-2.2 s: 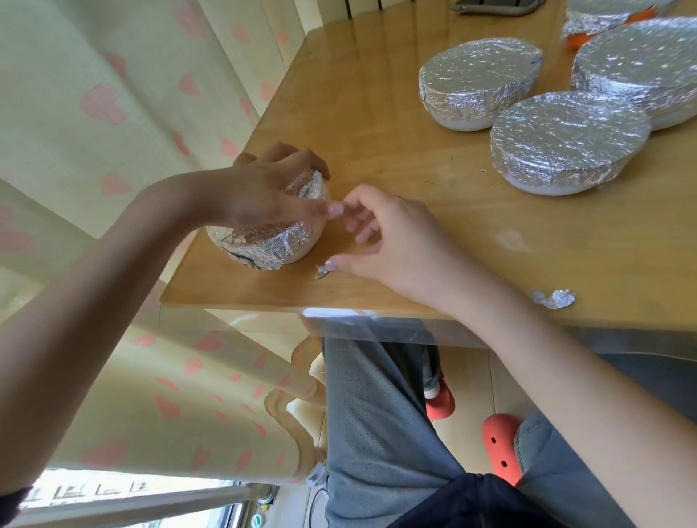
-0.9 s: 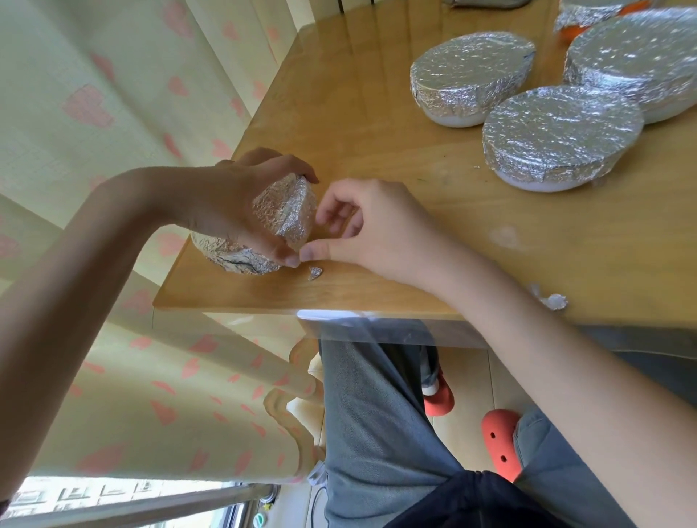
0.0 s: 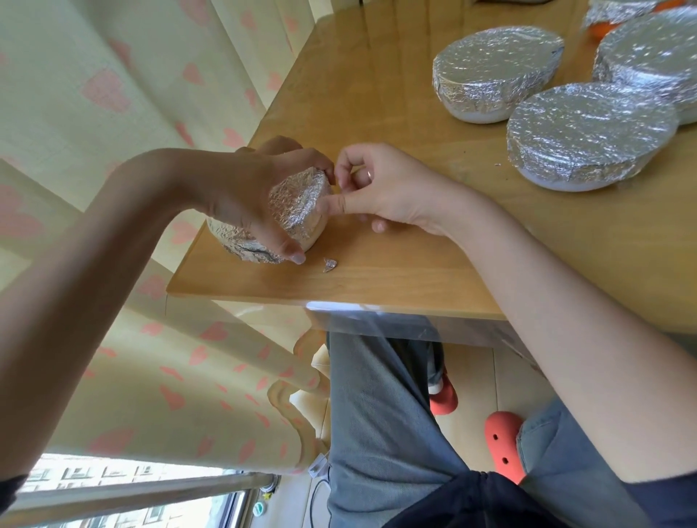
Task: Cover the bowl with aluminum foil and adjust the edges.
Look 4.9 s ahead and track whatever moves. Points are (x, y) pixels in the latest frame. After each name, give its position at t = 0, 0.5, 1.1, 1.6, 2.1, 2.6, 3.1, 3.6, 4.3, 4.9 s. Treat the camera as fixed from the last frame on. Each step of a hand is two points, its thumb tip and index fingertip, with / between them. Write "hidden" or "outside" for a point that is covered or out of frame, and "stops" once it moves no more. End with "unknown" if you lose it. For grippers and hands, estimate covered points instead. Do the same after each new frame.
small foil-covered bowl: (272, 214) (269, 208) (265, 208) (271, 198) (303, 179) (301, 174) (305, 176) (298, 175) (324, 162) (325, 162)
left hand: (303, 266)/(343, 178) (283, 149)/(277, 87) (176, 174)/(246, 171) (180, 174)/(250, 165) (186, 156)/(256, 150) (209, 158)/(274, 141) (205, 157)/(272, 147) (254, 220)/(257, 210) (334, 242)/(321, 214) (354, 216)/(368, 123)
right hand: (308, 210)/(344, 187) (372, 152)/(358, 157) (306, 121)/(286, 152) (329, 137)/(313, 153) (382, 123)/(355, 128) (365, 114)/(324, 134) (361, 214)/(347, 192) (374, 133)/(372, 104) (331, 66)/(314, 108) (361, 214)/(349, 208)

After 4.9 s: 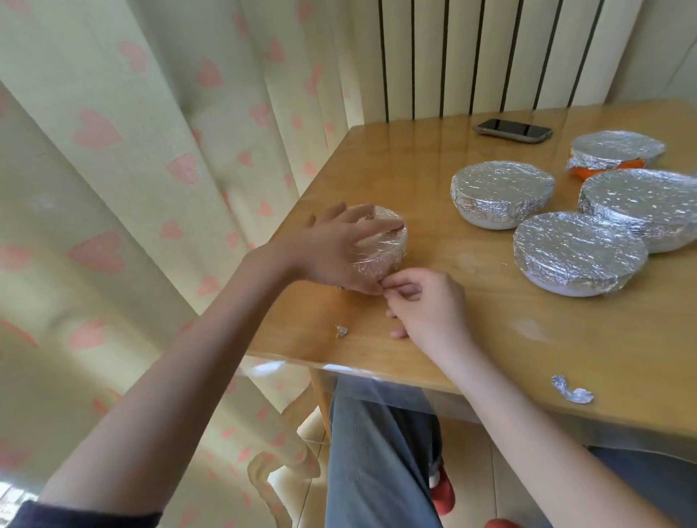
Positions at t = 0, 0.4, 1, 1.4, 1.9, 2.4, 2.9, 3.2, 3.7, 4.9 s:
small foil-covered bowl: (365, 246) (365, 243) (365, 246) (353, 238) (344, 238) (347, 240) (347, 239) (348, 240) (350, 240) (367, 245)
small torn foil scrap: hidden hidden hidden hidden hidden hidden hidden hidden (378, 267) (459, 287)
left hand: (384, 293)/(400, 220) (377, 298)/(399, 216) (379, 295)/(413, 214) (376, 276)/(387, 203) (359, 290)/(384, 190) (352, 288)/(384, 202) (353, 289)/(384, 202) (353, 291)/(386, 202) (370, 277)/(391, 206) (379, 281)/(411, 226)
right hand: (388, 292)/(378, 286) (376, 284)/(384, 285) (389, 307)/(384, 288) (382, 286)/(383, 259) (374, 274)/(378, 247) (366, 261)/(381, 253) (381, 263)/(394, 258) (382, 261)/(384, 255) (381, 270)/(383, 258) (458, 285)/(456, 287)

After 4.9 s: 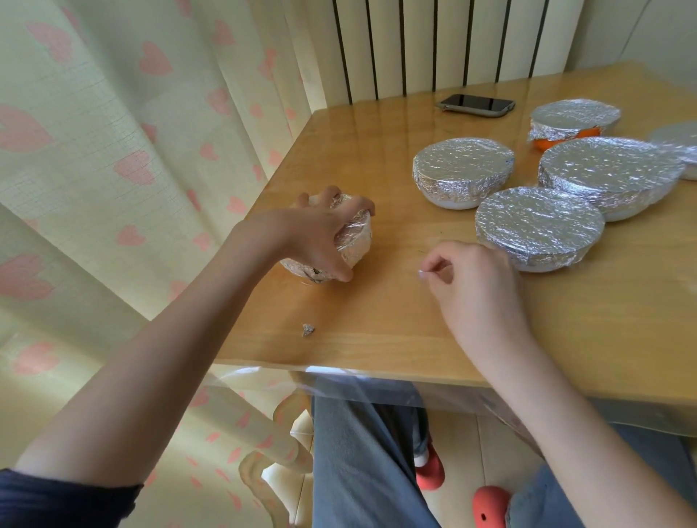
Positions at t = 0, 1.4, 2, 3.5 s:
small foil-covered bowl: (328, 237) (328, 237) (321, 236) (352, 170)
small torn foil scrap: (423, 273) (447, 284) hidden hidden
left hand: (344, 273)/(373, 213) (333, 291)/(338, 179) (245, 227)/(296, 220) (291, 150)/(291, 156)
right hand: (423, 271)/(420, 273) (362, 288)/(345, 275) (364, 177)/(343, 202) (391, 163)/(380, 174)

